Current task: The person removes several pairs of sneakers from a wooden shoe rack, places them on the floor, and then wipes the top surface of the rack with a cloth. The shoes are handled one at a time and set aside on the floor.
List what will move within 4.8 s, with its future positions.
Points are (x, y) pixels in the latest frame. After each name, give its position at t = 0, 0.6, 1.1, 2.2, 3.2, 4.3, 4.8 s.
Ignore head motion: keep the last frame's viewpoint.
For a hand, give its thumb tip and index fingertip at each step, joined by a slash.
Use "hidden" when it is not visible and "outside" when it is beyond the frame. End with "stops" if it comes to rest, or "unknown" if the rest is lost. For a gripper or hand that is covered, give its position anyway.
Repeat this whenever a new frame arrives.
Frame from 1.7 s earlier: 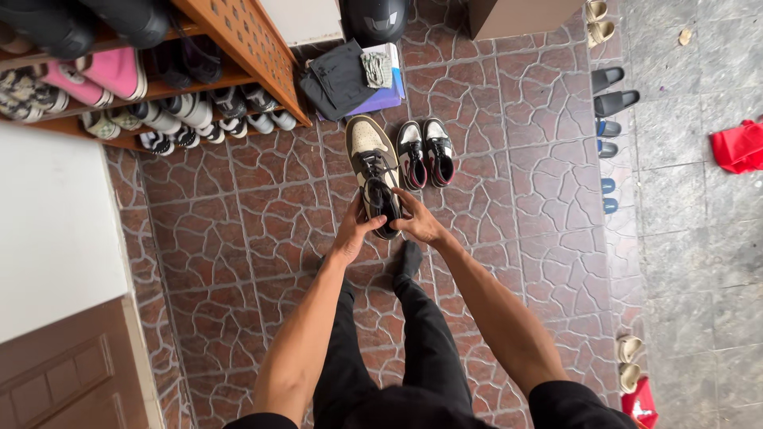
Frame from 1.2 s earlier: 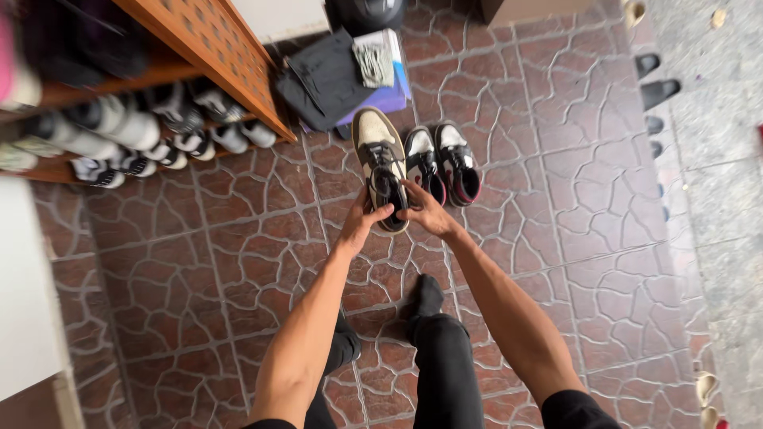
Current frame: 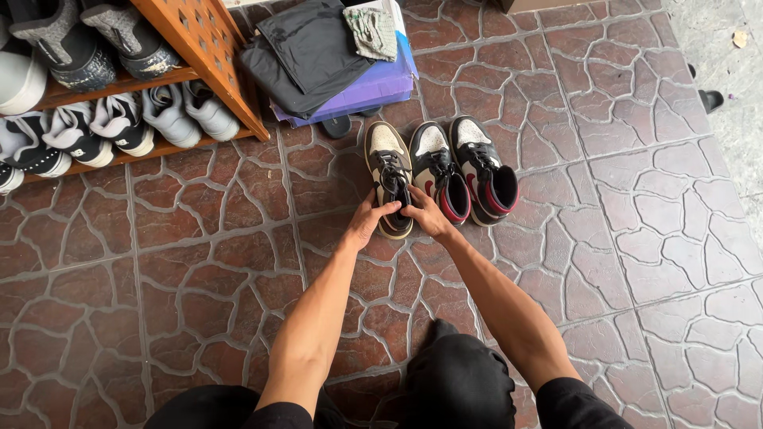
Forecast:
brown and cream low-top sneaker: (389, 176) (391, 176) (392, 176) (381, 162) stops
left hand: (396, 205)/(393, 188) (395, 208)/(391, 189) (394, 203)/(391, 187) (142, 254)/(161, 266) unknown
right hand: (405, 211)/(408, 185) (404, 215)/(408, 187) (402, 210)/(408, 183) (381, 223)/(382, 229) unknown

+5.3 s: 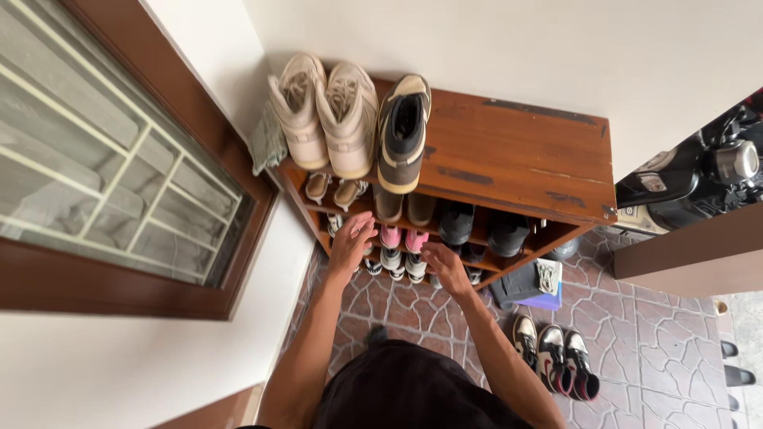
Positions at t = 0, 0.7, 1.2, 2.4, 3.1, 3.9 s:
brown and cream low-top sneaker: (403, 131) (409, 139) (412, 136) (421, 140) (436, 175) (479, 292)
left hand: (369, 223)/(370, 215) (386, 139)/(389, 124) (389, 122)/(397, 115) (399, 154)/(407, 135) (431, 257)/(431, 209) outside/(500, 367)
right hand: (426, 253)/(422, 245) (440, 150)/(433, 149) (439, 137)/(429, 128) (422, 170)/(442, 148) (450, 276)/(478, 219) outside/(561, 388)

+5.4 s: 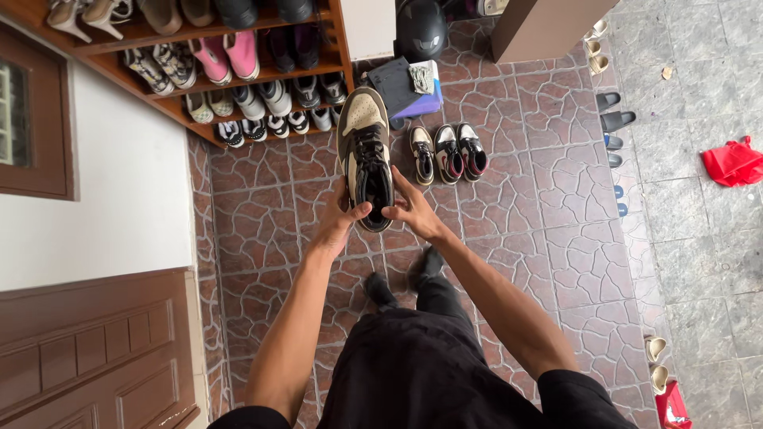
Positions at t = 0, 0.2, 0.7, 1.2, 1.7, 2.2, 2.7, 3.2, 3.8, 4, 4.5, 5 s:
brown and cream low-top sneaker: (366, 156) (379, 156) (400, 162) (400, 155) (405, 159) (406, 152) (407, 154) (407, 153) (408, 151) (415, 142) stops
left hand: (369, 208)/(359, 169) (394, 193)/(380, 161) (431, 171)/(412, 154) (421, 159)/(406, 145) (411, 174)/(407, 162) (408, 176)/(407, 165) (408, 173)/(408, 167) (410, 173)/(408, 164) (409, 173)/(402, 162) (402, 171)/(393, 161) (378, 166)/(376, 159) (367, 169)/(366, 164)
right hand: (385, 211)/(395, 165) (405, 201)/(409, 159) (441, 179)/(434, 148) (429, 165)/(428, 143) (418, 178)/(421, 160) (417, 175)/(418, 161) (417, 172)/(418, 160) (418, 172)/(419, 160) (415, 168)/(423, 158) (413, 162)/(422, 152) (407, 163)/(409, 158) (393, 163)/(393, 163)

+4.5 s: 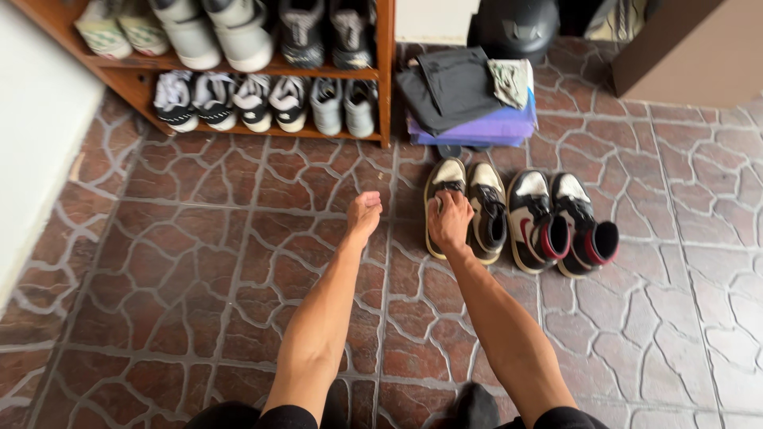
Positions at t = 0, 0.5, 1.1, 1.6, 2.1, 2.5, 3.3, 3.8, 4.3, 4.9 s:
left hand: (378, 205)/(378, 192) (355, 196)/(355, 187) (251, 133)/(256, 124) outside unknown
right hand: (431, 201)/(436, 192) (406, 190)/(406, 192) (335, 97)/(345, 109) outside unknown

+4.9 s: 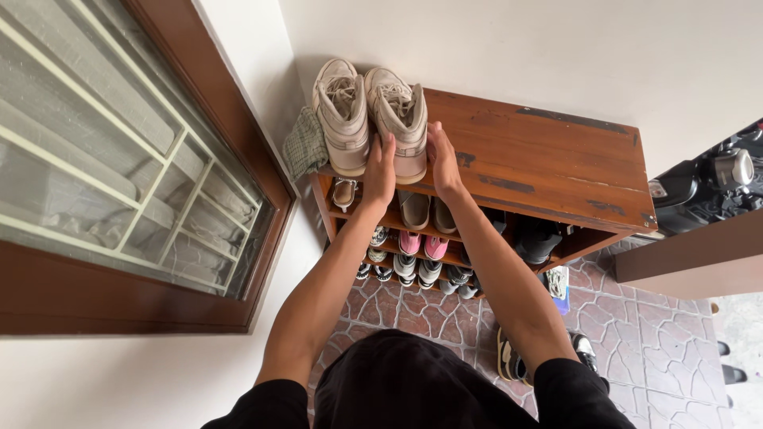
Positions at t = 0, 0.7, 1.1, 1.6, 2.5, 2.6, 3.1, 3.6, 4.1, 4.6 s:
cream high-top sneaker: (398, 123) (410, 121) (425, 131) (442, 138) (478, 266) (483, 280) (488, 337) (539, 428) outside outside
left hand: (388, 135)/(378, 130) (395, 113)/(395, 114) (407, 136)/(416, 131) (425, 176)/(438, 166) (517, 391)/(509, 353) (525, 409)/(517, 374) outside outside outside outside
right hand: (439, 124)/(420, 121) (431, 119)/(424, 117) (445, 146)/(441, 131) (472, 197)/(471, 163) (553, 415)/(542, 345) outside/(547, 359) outside/(553, 418) outside outside outside

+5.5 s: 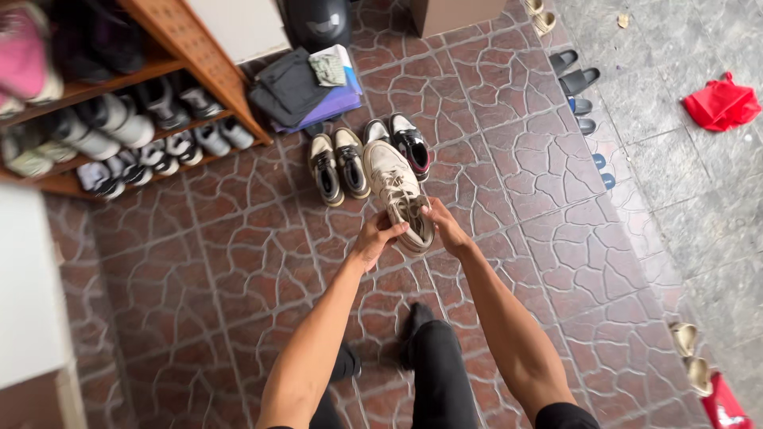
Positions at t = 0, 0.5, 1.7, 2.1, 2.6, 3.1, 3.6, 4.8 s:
cream high-top sneaker: (397, 194) (417, 186) (431, 200) (431, 207) (434, 207) (445, 207) stops
left hand: (404, 228)/(404, 218) (420, 233)/(422, 224) (435, 246)/(428, 234) (436, 247)/(430, 234) (437, 247)/(435, 236) (422, 233)/(413, 224) (366, 221)/(361, 217) (192, 300)/(204, 302)
right hand: (425, 209)/(418, 202) (434, 219)/(432, 208) (445, 229)/(443, 224) (444, 231)/(444, 224) (443, 232)/(443, 225) (450, 223)/(449, 218) (410, 215)/(413, 207) (287, 256)/(297, 248)

